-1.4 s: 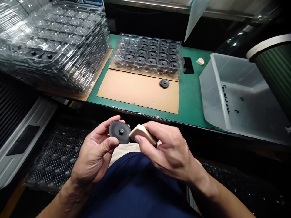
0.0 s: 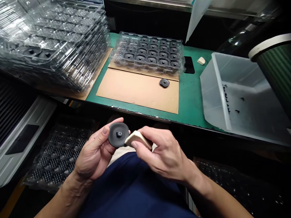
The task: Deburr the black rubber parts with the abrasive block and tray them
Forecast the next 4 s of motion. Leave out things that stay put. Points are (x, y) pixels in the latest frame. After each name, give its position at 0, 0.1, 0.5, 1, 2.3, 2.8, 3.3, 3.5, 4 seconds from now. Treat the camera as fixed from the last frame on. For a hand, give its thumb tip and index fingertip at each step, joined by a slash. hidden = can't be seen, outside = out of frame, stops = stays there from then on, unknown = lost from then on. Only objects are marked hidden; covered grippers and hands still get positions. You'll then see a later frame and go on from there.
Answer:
black rubber disc: (118, 134) (120, 135) (122, 137) (123, 143) (121, 143) (120, 148) (119, 133) (115, 130) (123, 132)
cream abrasive block: (138, 140) (140, 130) (139, 136) (138, 136) (125, 136) (124, 141) (123, 131) (131, 132) (143, 139)
left hand: (112, 125)/(120, 119) (112, 125)/(120, 120) (115, 126)/(124, 122) (117, 129)/(129, 129) (115, 129)/(126, 127) (118, 134)/(125, 141) (123, 144)/(116, 118) (119, 142)/(109, 115) (119, 139)/(119, 118)
right hand: (136, 138)/(141, 145) (140, 136)/(145, 143) (139, 136)/(143, 143) (137, 138)/(138, 142) (128, 138)/(127, 137) (129, 140)/(124, 139) (123, 135)/(127, 142) (130, 134)/(138, 142) (139, 126)/(136, 134)

